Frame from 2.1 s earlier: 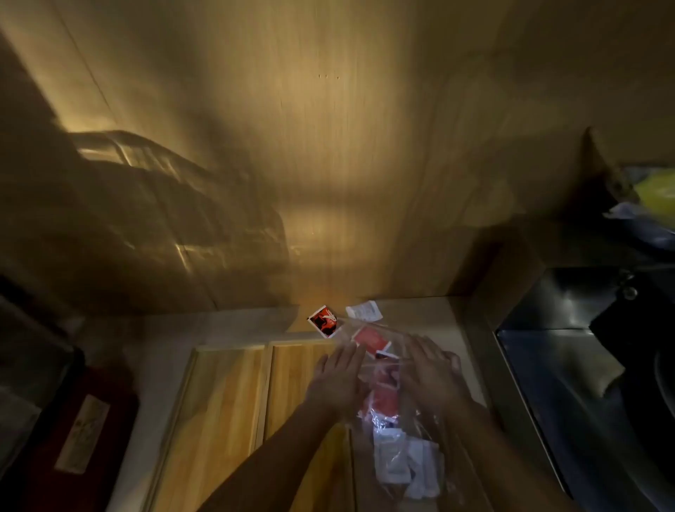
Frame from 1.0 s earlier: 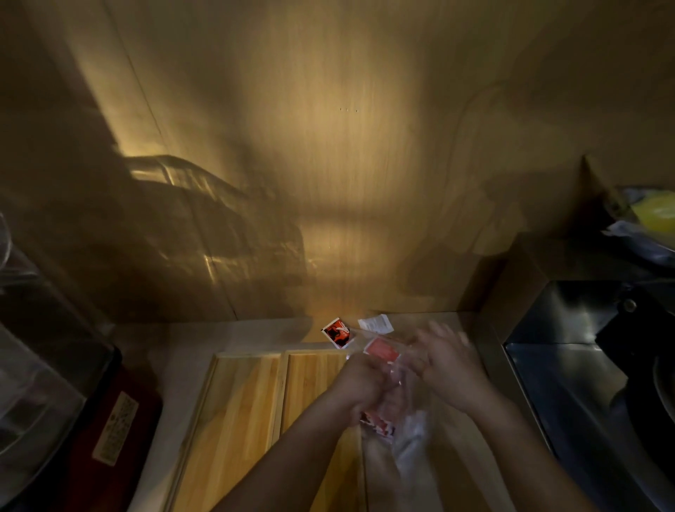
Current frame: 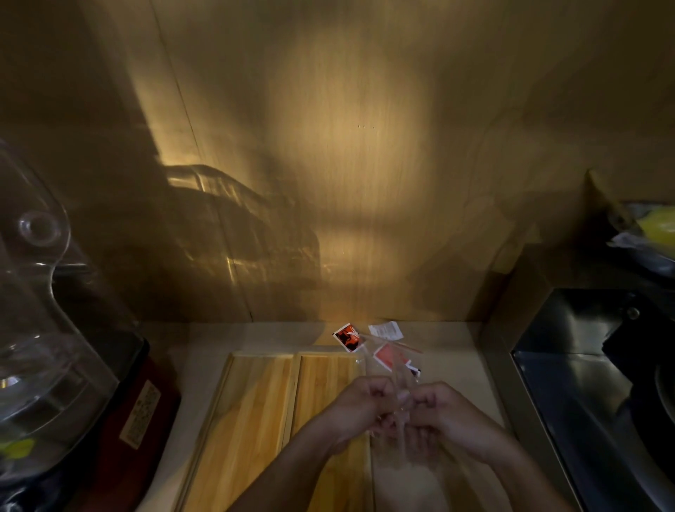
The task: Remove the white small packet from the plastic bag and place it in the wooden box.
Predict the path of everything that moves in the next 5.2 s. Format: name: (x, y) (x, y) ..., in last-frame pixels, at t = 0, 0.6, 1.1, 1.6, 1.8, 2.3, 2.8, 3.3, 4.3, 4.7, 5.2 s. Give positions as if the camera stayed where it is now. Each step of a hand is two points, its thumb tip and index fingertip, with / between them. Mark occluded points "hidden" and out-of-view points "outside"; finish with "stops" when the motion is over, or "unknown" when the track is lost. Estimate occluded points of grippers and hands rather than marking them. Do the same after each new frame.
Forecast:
clear zip plastic bag: (403, 417) (406, 422) (401, 423) (400, 423) (401, 422) (417, 420) (414, 414) (387, 396) (331, 440) (330, 449) (323, 428)
bunch of white packets: hidden (421, 454) (419, 453) (417, 452) (421, 455) (423, 452) (403, 446) (379, 434) (339, 483) (342, 488) (316, 431)
left hand: (407, 391)/(399, 407) (400, 394)/(400, 417) (395, 396)/(392, 396) (393, 394)/(395, 372) (389, 379)/(386, 384) (433, 412)/(416, 391) (392, 382)/(399, 378) (361, 363)/(364, 373) (302, 430)/(288, 433) (306, 504)/(308, 507) (287, 470)/(292, 474)
right hand: (397, 419)/(397, 430) (400, 410)/(412, 425) (400, 398)/(400, 401) (400, 398)/(401, 397) (410, 395)/(418, 402) (426, 369)/(430, 399) (442, 352)/(440, 383) (403, 399)/(402, 404) (356, 440)/(358, 443) (365, 495)/(374, 506) (347, 472)/(355, 481)

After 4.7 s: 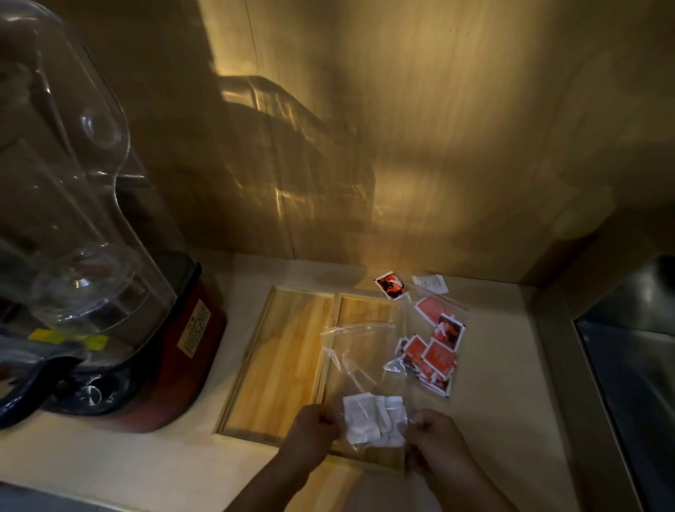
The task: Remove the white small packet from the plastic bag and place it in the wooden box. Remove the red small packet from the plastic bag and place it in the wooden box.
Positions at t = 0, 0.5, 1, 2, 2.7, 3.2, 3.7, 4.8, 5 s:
clear zip plastic bag: (366, 385) (360, 367) (361, 395) (430, 361) (486, 440) (487, 434) stops
clear zip plastic bag: (432, 343) (432, 343) (432, 343) (432, 343) (432, 343) (432, 343) (434, 339) (489, 332) (480, 338)
bunch of white packets: (374, 420) (354, 368) (358, 367) (365, 325) stops
bunch of red packets: (433, 356) (433, 356) (433, 356) (433, 356) (433, 356) (433, 356) (434, 352) (488, 342) (481, 353)
left hand: (341, 428)/(345, 432) (326, 397)/(332, 401) (332, 412)/(336, 428) (385, 338)/(386, 344) (437, 420)/(434, 426) (422, 316)/(420, 326) (419, 312)/(416, 314) (460, 329)/(465, 343) (455, 341)/(471, 349)
right hand: (398, 430)/(406, 441) (383, 408)/(393, 417) (381, 416)/(388, 429) (461, 361)/(477, 382) (515, 470)/(511, 479) (479, 345)/(476, 351) (450, 334)/(451, 342) (494, 320)/(496, 307) (484, 332)/(481, 331)

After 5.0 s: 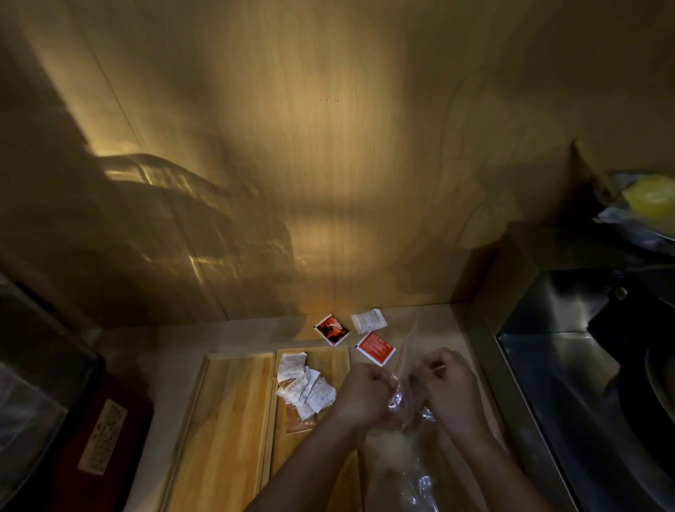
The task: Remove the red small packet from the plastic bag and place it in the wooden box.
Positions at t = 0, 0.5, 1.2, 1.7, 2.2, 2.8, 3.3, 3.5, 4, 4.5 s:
clear zip plastic bag: (408, 380) (417, 391) (412, 392) (411, 403) (412, 411) (413, 405) (414, 407) (409, 410) (408, 412) (403, 414)
bunch of red packets: (409, 399) (422, 412) (419, 419) (416, 425) (414, 426) (403, 392) stops
left hand: (390, 386)/(403, 393) (423, 399)/(415, 413) (410, 410)/(412, 405) (395, 399)/(406, 409) (399, 405)/(408, 414) (407, 403)/(400, 408) (404, 404)/(399, 394) (398, 418)/(399, 416) (398, 434)/(399, 442) (393, 419)/(398, 410)
right hand: (416, 369)/(413, 369) (409, 388)/(415, 406) (412, 396)/(402, 414) (403, 394)/(402, 416) (410, 405)/(408, 423) (409, 407)/(413, 419) (402, 395)/(405, 411) (408, 421)/(409, 433) (406, 429)/(423, 444) (399, 417)/(403, 433)

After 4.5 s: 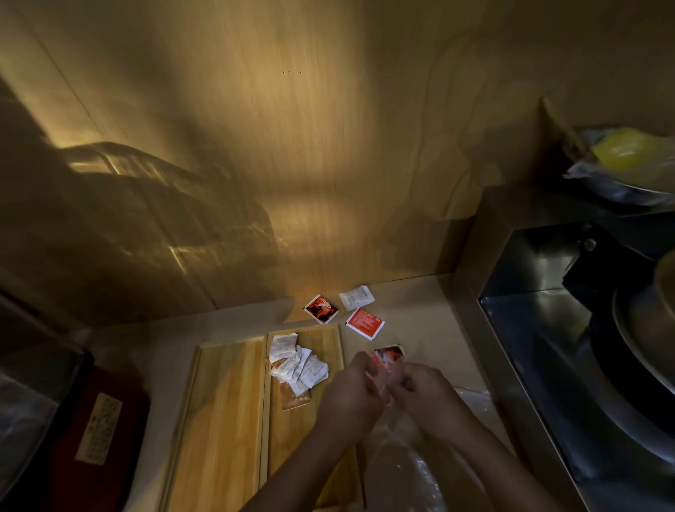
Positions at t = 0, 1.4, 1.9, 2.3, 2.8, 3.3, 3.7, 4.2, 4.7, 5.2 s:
clear zip plastic bag: (390, 380) (390, 380) (358, 356) (252, 391) (179, 456) (200, 439) (203, 452) (228, 429) (222, 433) (215, 435)
bunch of red packets: (387, 364) (383, 371) (365, 379) (274, 419) (196, 468) (210, 453) (237, 488) (248, 463) (236, 452) (219, 427)
left hand: (381, 385)/(385, 376) (349, 338)/(346, 344) (303, 315)/(304, 329) (209, 336)/(211, 352) (180, 428)/(159, 376) (150, 446)/(167, 445) (133, 417)/(145, 422) (192, 434)/(171, 431) (196, 487)/(197, 490) (181, 483)/(185, 476)
right hand: (387, 383)/(392, 398) (427, 344)/(433, 359) (387, 314)/(403, 334) (274, 359)/(279, 383) (201, 413)/(199, 435) (233, 416)/(223, 363) (225, 399)/(230, 409) (266, 415)/(262, 421) (257, 465)/(254, 475) (244, 466)/(246, 476)

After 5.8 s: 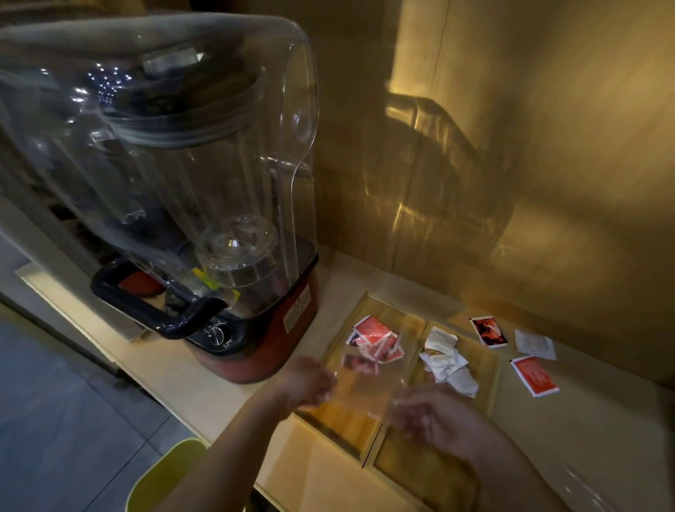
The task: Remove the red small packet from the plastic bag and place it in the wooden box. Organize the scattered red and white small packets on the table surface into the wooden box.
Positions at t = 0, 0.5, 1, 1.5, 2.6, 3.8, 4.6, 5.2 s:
clear zip plastic bag: (365, 380) (360, 388) (348, 412) (413, 415) outside (575, 469) stops
red and black packet: (488, 331) (488, 331) (488, 331) (488, 331) (488, 331) (494, 330) (472, 312) (354, 338)
red packet: (534, 376) (534, 376) (534, 376) (534, 376) (534, 376) (533, 371) (535, 365) (399, 349)
left hand: (333, 379)/(335, 387) (330, 368)/(336, 370) (318, 388)/(317, 397) (378, 380)/(371, 381) outside/(545, 501) (495, 319)/(485, 306) (474, 307)/(474, 309) (350, 337)/(354, 343)
right hand: (396, 407)/(392, 404) (389, 380)/(385, 378) (378, 402)/(377, 409) (451, 391)/(453, 399) outside (545, 368)/(546, 361) (535, 361)/(527, 359) (400, 344)/(404, 361)

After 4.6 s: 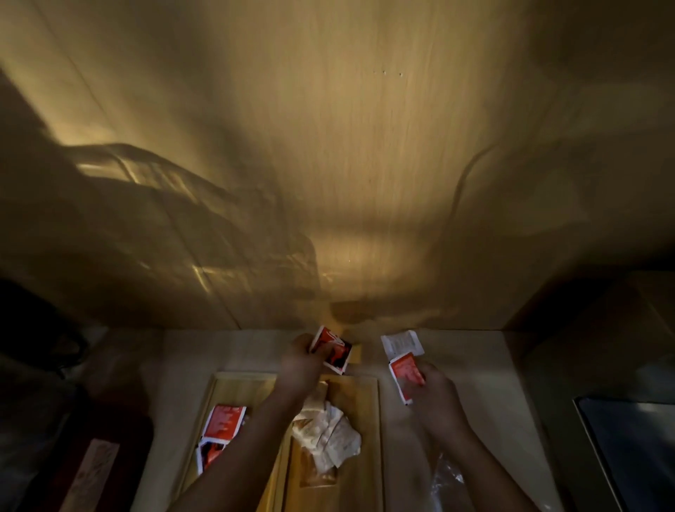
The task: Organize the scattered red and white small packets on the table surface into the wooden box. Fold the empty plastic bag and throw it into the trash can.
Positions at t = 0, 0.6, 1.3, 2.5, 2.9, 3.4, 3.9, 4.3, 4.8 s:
red and black packet: (331, 349) (190, 479) (198, 511) stops
red packet: (406, 377) (255, 454) (242, 491) stops
white packet: (402, 343) (402, 343) (402, 343) (402, 344) (401, 346) (363, 423) outside outside outside
left hand: (329, 345)/(330, 348) (180, 485)/(184, 496) outside/(181, 504) outside/(317, 493) outside/(315, 494) outside/(316, 500) outside outside outside
right hand: (402, 377)/(396, 376) (253, 450)/(259, 478) (243, 481)/(252, 477) (387, 347)/(424, 334) (397, 346)/(406, 345) (377, 420)/(373, 423) outside/(363, 508) outside/(369, 501) outside

